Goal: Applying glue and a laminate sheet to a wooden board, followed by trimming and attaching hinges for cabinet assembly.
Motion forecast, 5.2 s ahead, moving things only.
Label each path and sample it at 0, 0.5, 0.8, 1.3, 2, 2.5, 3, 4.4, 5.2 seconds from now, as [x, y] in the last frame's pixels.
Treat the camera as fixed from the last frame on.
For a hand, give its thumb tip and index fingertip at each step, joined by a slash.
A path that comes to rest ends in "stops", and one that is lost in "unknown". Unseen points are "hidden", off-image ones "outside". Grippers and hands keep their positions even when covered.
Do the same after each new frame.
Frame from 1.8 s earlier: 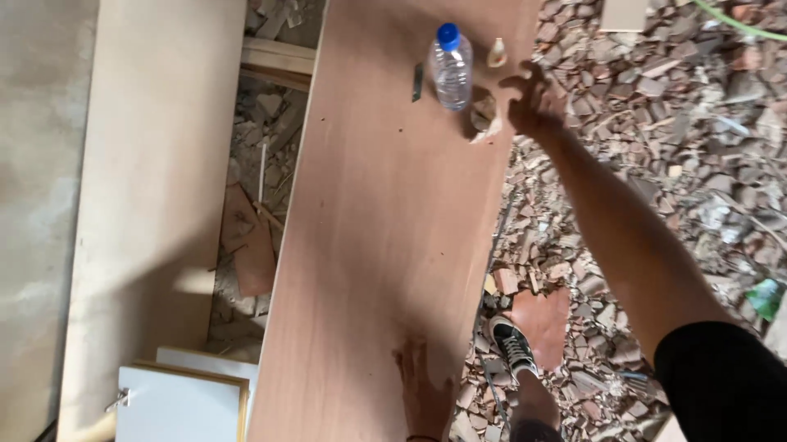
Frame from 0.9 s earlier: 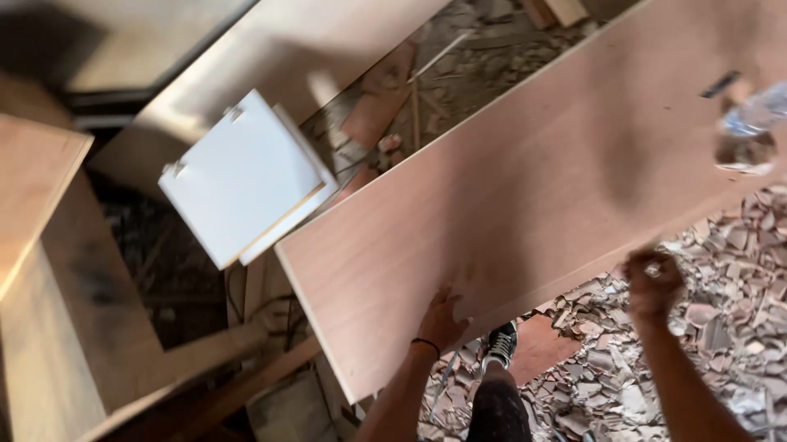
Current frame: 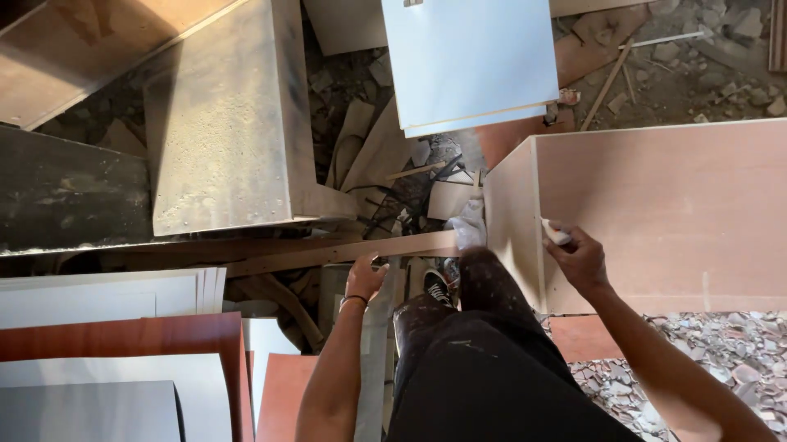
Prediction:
small white glue bottle: [556, 233] [549, 152] [536, 77] outside outside outside [389, 6] outside outside
left hand: [388, 265]/[376, 252] [406, 209]/[396, 198] [438, 144]/[429, 132] [458, 71]/[456, 46] [444, 63]/[447, 21] [446, 61]/[447, 22] [440, 60]/[446, 23] [445, 62]/[445, 22] [447, 64]/[446, 23]
right hand: [545, 242]/[552, 226] [546, 146]/[547, 148] [534, 69]/[540, 76] outside outside outside [387, 3]/outside outside outside

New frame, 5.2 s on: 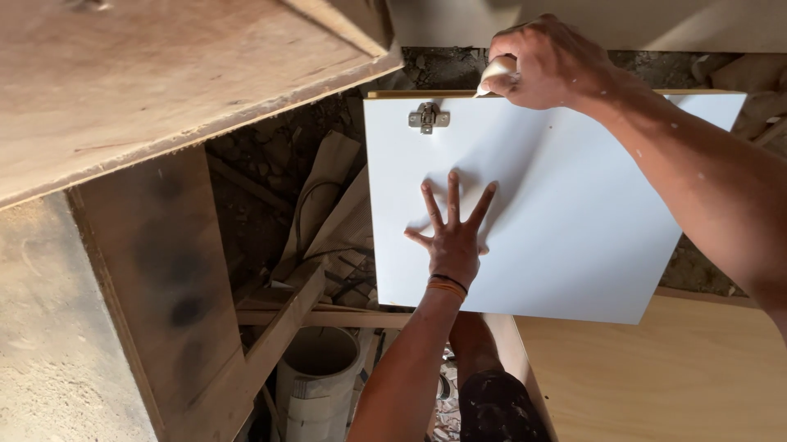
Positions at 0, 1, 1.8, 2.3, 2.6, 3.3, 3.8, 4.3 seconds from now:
small white glue bottle: [497, 74] [644, 76] [750, 80] outside outside [776, 130] [775, 128] [767, 143]
right hand: [490, 90]/[502, 68] [634, 87]/[644, 68] [739, 90]/[749, 69] outside outside [778, 131]/[786, 131] [775, 132]/[785, 132] [771, 144]/[782, 143]

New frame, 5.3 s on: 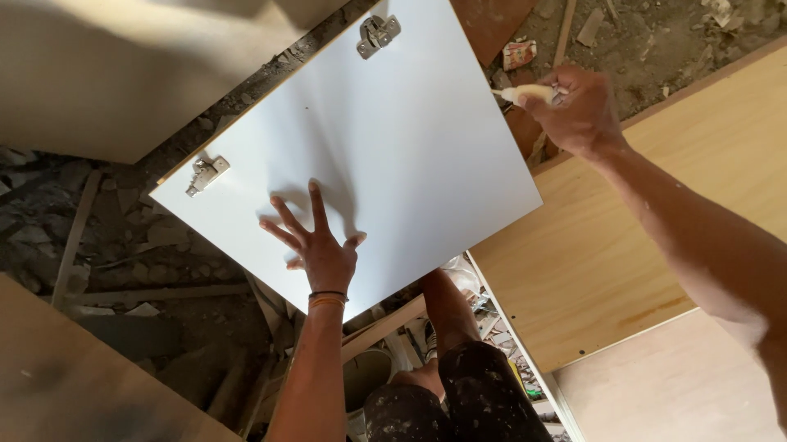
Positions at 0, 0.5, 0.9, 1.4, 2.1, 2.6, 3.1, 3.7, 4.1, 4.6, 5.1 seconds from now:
small white glue bottle: [528, 96] [555, 160] [567, 194] [586, 215] [278, 255] [299, 308] [308, 305] [312, 306] [309, 307] [304, 308] [300, 309]
left hand: [363, 236]/[312, 183] [362, 237]/[310, 182] [361, 238]/[308, 182] [362, 236]/[309, 182] [372, 269]/[346, 235] [360, 258]/[349, 236] [368, 255]/[350, 232] [344, 252]/[309, 236] [348, 249]/[313, 233] [356, 244]/[323, 227] [363, 262]/[345, 236]
right hand: [524, 98]/[535, 93] [547, 161]/[557, 156] [562, 197]/[571, 194] [573, 222]/[588, 220] [287, 267]/[274, 251] [297, 297]/[294, 294] [309, 292]/[301, 301] [309, 304]/[302, 301] [301, 311]/[298, 308] [306, 303]/[306, 297] [295, 298]/[291, 299]

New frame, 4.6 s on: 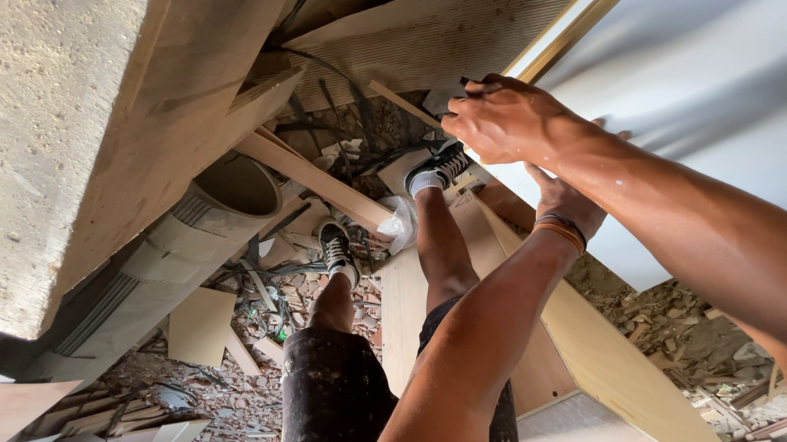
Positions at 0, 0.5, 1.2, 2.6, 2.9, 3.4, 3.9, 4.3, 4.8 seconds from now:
small white glue bottle: [464, 134] [463, 130] [531, 74] hidden hidden outside [778, 254] [654, 306] [570, 292]
left hand: [601, 184]/[609, 136] [590, 201]/[601, 166] [580, 193]/[609, 171] [557, 194]/[606, 169] [559, 193]/[607, 169] [558, 197]/[610, 170] [564, 221]/[602, 183] [575, 205]/[630, 178] [590, 191]/[675, 191]
right hand: [462, 132]/[451, 122] [490, 122]/[476, 113] [565, 64]/[567, 60] unknown

